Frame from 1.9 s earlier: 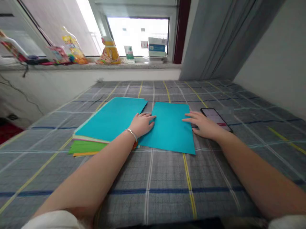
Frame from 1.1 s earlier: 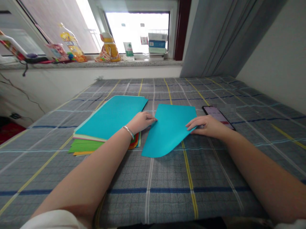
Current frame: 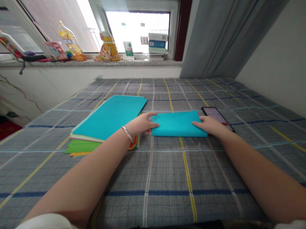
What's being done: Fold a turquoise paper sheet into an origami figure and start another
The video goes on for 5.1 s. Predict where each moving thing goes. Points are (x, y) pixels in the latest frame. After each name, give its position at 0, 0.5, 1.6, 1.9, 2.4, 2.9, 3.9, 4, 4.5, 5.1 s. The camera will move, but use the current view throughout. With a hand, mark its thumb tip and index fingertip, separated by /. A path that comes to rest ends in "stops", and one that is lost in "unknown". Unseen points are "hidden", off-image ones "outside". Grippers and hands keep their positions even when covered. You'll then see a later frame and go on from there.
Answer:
left hand: (159, 126)/(157, 116) (156, 121)/(151, 110) (152, 109)/(148, 106) (155, 112)/(154, 108) (154, 110)/(155, 107) (155, 111)/(156, 105) (155, 111)/(156, 106) (154, 111)/(156, 107) (153, 117)/(154, 115) (153, 117)/(154, 115)
right hand: (192, 122)/(194, 124) (190, 119)/(194, 121) (188, 120)/(186, 116) (192, 111)/(190, 111) (192, 113)/(193, 110) (194, 111)/(194, 107) (194, 111)/(194, 106) (193, 112)/(192, 108) (185, 116)/(183, 114) (183, 116)/(182, 114)

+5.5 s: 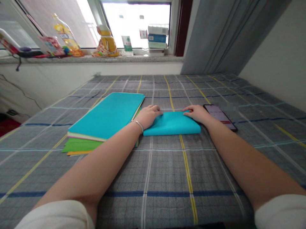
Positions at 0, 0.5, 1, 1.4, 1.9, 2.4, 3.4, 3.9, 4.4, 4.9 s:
left hand: (156, 115)/(162, 114) (170, 124)/(164, 115) (172, 124)/(168, 115) (174, 123)/(170, 116) (171, 122)/(167, 113) (178, 130)/(175, 118) (180, 139)/(176, 117) (171, 141)/(169, 118) unknown
right hand: (184, 114)/(182, 112) (184, 114)/(183, 112) (184, 114)/(183, 112) (184, 114)/(183, 112) (184, 113)/(183, 112) (184, 113)/(183, 111) (177, 135)/(177, 136) (177, 141)/(181, 134) (185, 141)/(195, 135) (197, 140)/(203, 136)

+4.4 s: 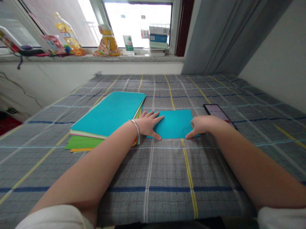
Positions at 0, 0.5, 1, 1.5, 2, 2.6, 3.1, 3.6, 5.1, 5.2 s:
right hand: (185, 139)/(196, 133) (197, 139)/(203, 135) (195, 125)/(198, 128) (187, 111)/(189, 108) (188, 112)/(188, 106) (188, 111)/(186, 107) (187, 110)/(187, 106) (187, 111)/(186, 107) (183, 113)/(182, 107) (178, 114)/(176, 108)

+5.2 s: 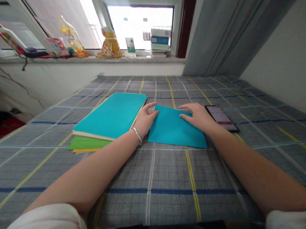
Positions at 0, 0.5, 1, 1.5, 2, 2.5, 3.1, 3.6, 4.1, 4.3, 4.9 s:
turquoise paper sheet: (176, 127) (181, 132) (180, 132) (180, 132) (183, 133) (182, 133) (183, 133) (182, 134) (182, 134) (180, 134) (174, 128)
left hand: (159, 112)/(158, 104) (168, 116)/(167, 113) (167, 115)/(167, 117) (166, 111)/(167, 115) (169, 112)/(169, 113) (168, 113)/(166, 115) (171, 112)/(167, 115) (170, 112)/(167, 115) (170, 113)/(169, 111) (167, 111)/(168, 108) (153, 108)/(156, 105)
right hand: (180, 115)/(178, 109) (172, 114)/(173, 115) (173, 113)/(168, 109) (172, 112)/(171, 113) (173, 114)/(172, 115) (174, 113)/(173, 114) (172, 111)/(173, 112) (173, 111)/(173, 111) (172, 112)/(172, 111) (172, 114)/(170, 110) (184, 117)/(183, 113)

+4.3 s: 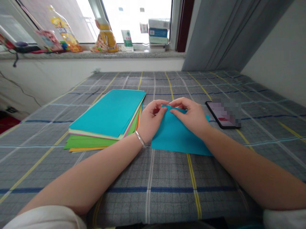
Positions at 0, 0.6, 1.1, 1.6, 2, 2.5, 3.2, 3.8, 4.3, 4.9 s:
turquoise paper sheet: (180, 131) (174, 125) stops
left hand: (167, 108)/(168, 104) (152, 104)/(154, 102) (152, 105)/(154, 103) (152, 107)/(155, 105) (153, 108)/(156, 107) (154, 110)/(157, 110) (165, 117)/(166, 111) (167, 122)/(167, 111) (170, 127)/(169, 112) (168, 133)/(169, 113)
right hand: (172, 110)/(169, 106) (184, 113)/(183, 110) (191, 110)/(189, 106) (190, 109)/(188, 107) (190, 108)/(189, 108) (190, 109)/(188, 109) (191, 109)/(188, 108) (175, 118)/(171, 115) (169, 127)/(170, 113) (170, 133)/(170, 114)

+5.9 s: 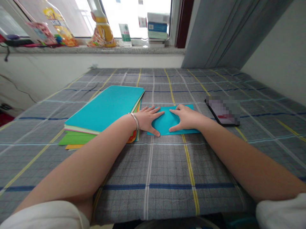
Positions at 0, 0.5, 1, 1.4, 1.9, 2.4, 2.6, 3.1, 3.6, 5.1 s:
turquoise paper sheet: (173, 120) (172, 120) (173, 120) (173, 120) (173, 120) (174, 120) (174, 120) (174, 120) (174, 121) (173, 113)
left hand: (159, 138)/(164, 112) (150, 137)/(158, 113) (163, 124)/(165, 113) (168, 126)/(170, 113) (171, 132)/(170, 114) (171, 136)/(170, 113) (166, 136)/(165, 111) (155, 137)/(158, 112) (148, 137)/(154, 115) (172, 119)/(168, 121)
right hand: (169, 132)/(169, 112) (169, 131)/(169, 111) (168, 131)/(170, 112) (168, 133)/(170, 113) (171, 135)/(175, 114) (182, 135)/(184, 114) (186, 135)/(187, 111) (194, 136)/(191, 108) (198, 134)/(194, 116) (176, 119)/(175, 121)

